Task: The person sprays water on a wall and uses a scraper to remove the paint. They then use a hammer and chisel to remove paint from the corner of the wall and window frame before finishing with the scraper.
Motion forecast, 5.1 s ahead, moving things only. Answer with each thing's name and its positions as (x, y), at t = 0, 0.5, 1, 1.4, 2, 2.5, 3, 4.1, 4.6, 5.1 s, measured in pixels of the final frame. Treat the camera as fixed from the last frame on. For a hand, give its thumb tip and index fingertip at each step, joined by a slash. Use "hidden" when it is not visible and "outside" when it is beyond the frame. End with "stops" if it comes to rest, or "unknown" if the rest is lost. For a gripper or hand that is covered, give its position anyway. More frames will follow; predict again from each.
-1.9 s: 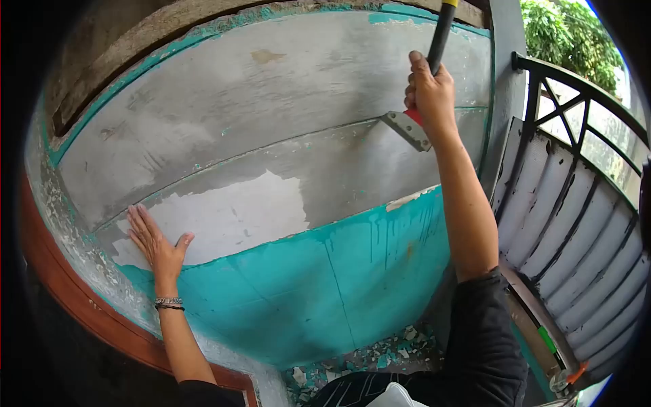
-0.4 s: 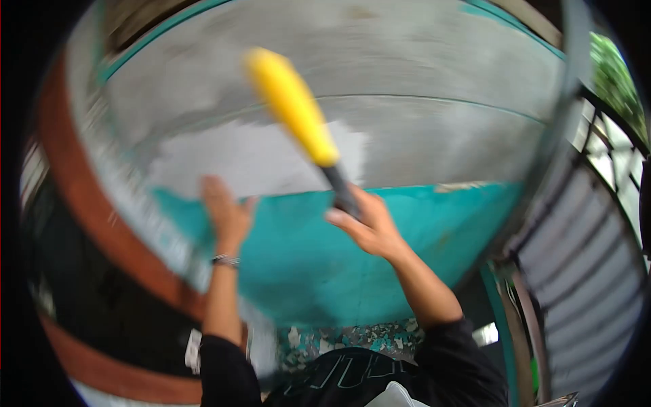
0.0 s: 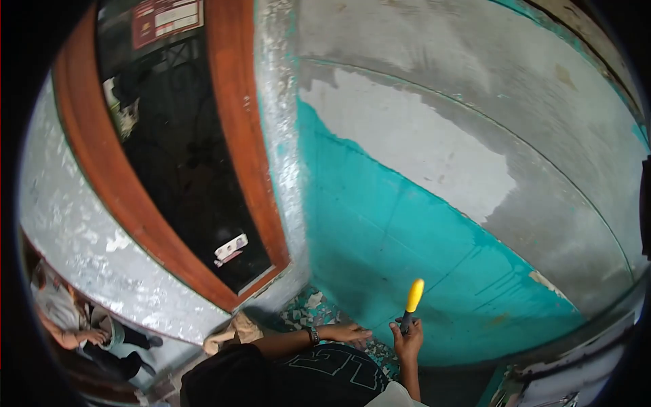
paint scraper with yellow, black and red handle: (408, 317) (390, 334) (363, 329) (334, 316) (342, 330) (366, 336) (365, 349) (315, 303) (300, 294) (292, 294)
clear spray bottle with orange trigger: hidden hidden hidden hidden hidden (445, 402) (414, 317) (325, 258) (299, 246) (286, 244)
left hand: (370, 332)/(366, 337) (370, 314)/(379, 326) (355, 294)/(354, 300) (350, 289)/(343, 295) (357, 315)/(353, 316) (373, 341)/(364, 340) (365, 328)/(369, 328) (322, 282)/(331, 282) (307, 273)/(312, 273) (296, 273)/(304, 272)
right hand: (390, 323)/(399, 321) (374, 324)/(378, 316) (407, 361)/(410, 353) outside unknown

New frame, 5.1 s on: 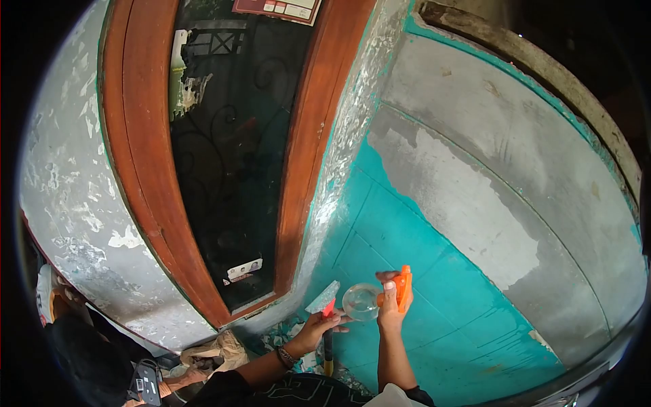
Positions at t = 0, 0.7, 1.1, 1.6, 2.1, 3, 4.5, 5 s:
paint scraper with yellow, black and red handle: (328, 336) (262, 358) (243, 394) hidden hidden hidden hidden hidden
clear spray bottle with orange trigger: (375, 298) (412, 322) (399, 313) (403, 289) (419, 249) (415, 315) hidden hidden
left hand: (337, 316)/(342, 315) (265, 345)/(262, 345) (255, 376)/(250, 372) (253, 375)/(249, 374) (261, 375)/(250, 373) (256, 376)/(246, 376) outside outside
right hand: (385, 278)/(387, 271) (433, 306)/(439, 293) (411, 297)/(409, 291) (414, 268)/(414, 262) (434, 221)/(432, 213) (429, 297)/(434, 288) unknown

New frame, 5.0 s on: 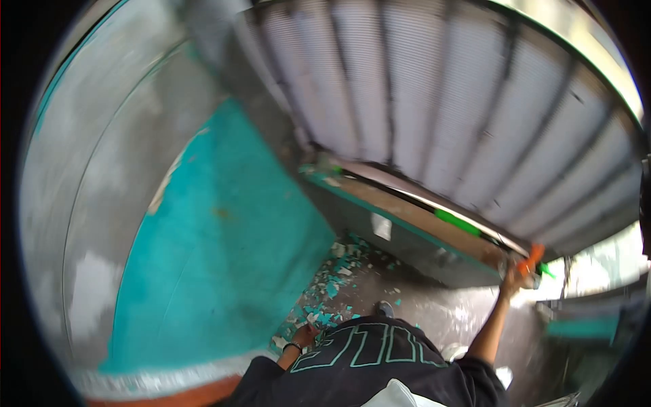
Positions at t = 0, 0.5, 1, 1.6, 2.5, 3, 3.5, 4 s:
paint scraper with yellow, black and red handle: hidden (307, 335) (269, 309) (199, 245) (150, 243) (194, 302) (196, 299) (159, 301)

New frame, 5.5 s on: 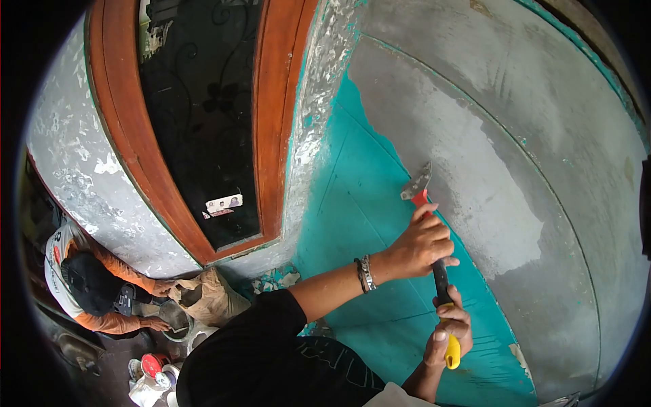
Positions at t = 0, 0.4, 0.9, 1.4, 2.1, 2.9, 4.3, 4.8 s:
paint scraper with yellow, black and red handle: (436, 265) (411, 231) (402, 198) (408, 126) (374, 78) (378, 86) (369, 85) (368, 69)
left hand: (456, 261)/(437, 254) (433, 230)/(411, 222) (422, 197)/(405, 191) (435, 171)/(430, 137) (234, 309)/(227, 294) (239, 309)/(233, 293) stops
right hand: (440, 332)/(437, 327) (412, 288)/(411, 287) (422, 254)/(425, 250) (476, 102)/(472, 127) (381, 16)/(395, 35) (375, 29)/(391, 44) (363, 41)/(382, 53) (370, 9)/(385, 24)

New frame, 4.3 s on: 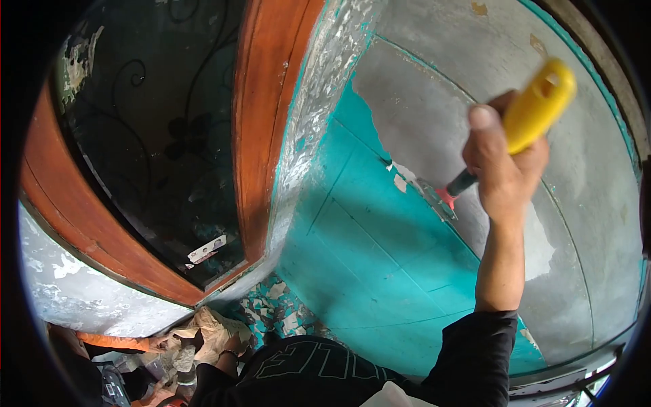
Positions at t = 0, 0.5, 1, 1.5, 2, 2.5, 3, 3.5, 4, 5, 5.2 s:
paint scraper with yellow, black and red handle: (473, 171) (449, 126) (419, 89) (418, 61) (396, 23) (386, 22) (378, 27) (379, 38) (374, 47) (367, 57) (361, 68)
left hand: (248, 342)/(235, 331) (248, 343)/(235, 332) (245, 350)/(231, 341) (244, 344)/(232, 335) (244, 351)/(232, 345) (248, 344)/(235, 338) (246, 346)/(235, 342) (246, 347)/(234, 342) (248, 344)/(236, 341) (246, 349)/(235, 344) (245, 352)/(234, 345)
right hand: (478, 108)/(484, 121) (470, 44)/(474, 64) (433, 6)/(434, 30) outside/(428, 9) outside outside outside outside outside outside outside/(359, 5)

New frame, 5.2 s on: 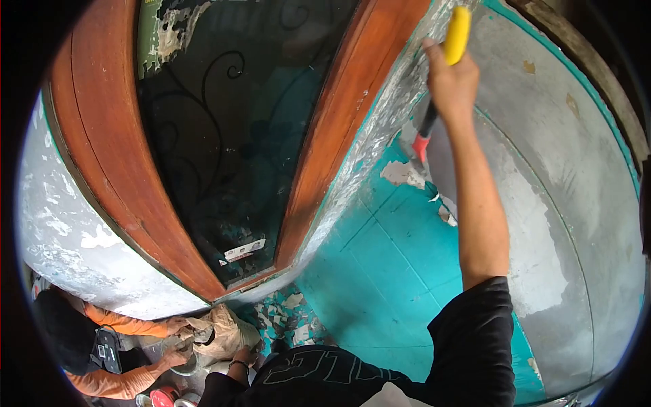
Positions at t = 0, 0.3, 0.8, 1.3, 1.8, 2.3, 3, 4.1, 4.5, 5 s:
paint scraper with yellow, black and red handle: (433, 110) (430, 117) (446, 109) (435, 122) (426, 120) (421, 128) (366, 359) (370, 355) (355, 354) (382, 377)
left hand: (258, 354)/(246, 346) (258, 351)/(247, 345) (259, 352)/(247, 344) (262, 348)/(250, 339) (258, 358)/(249, 350) (262, 358)/(252, 350) outside/(280, 402) (246, 375)/(223, 371) (261, 368)/(247, 360) (301, 265)/(294, 255)
right hand: (429, 37)/(437, 53) (430, 44)/(437, 61) (437, 43)/(444, 59) (427, 41)/(437, 51) (417, 35)/(427, 47) (414, 58)/(422, 75) (357, 347)/(362, 347) (363, 362)/(363, 357) (354, 359)/(354, 353) (372, 380)/(375, 378)

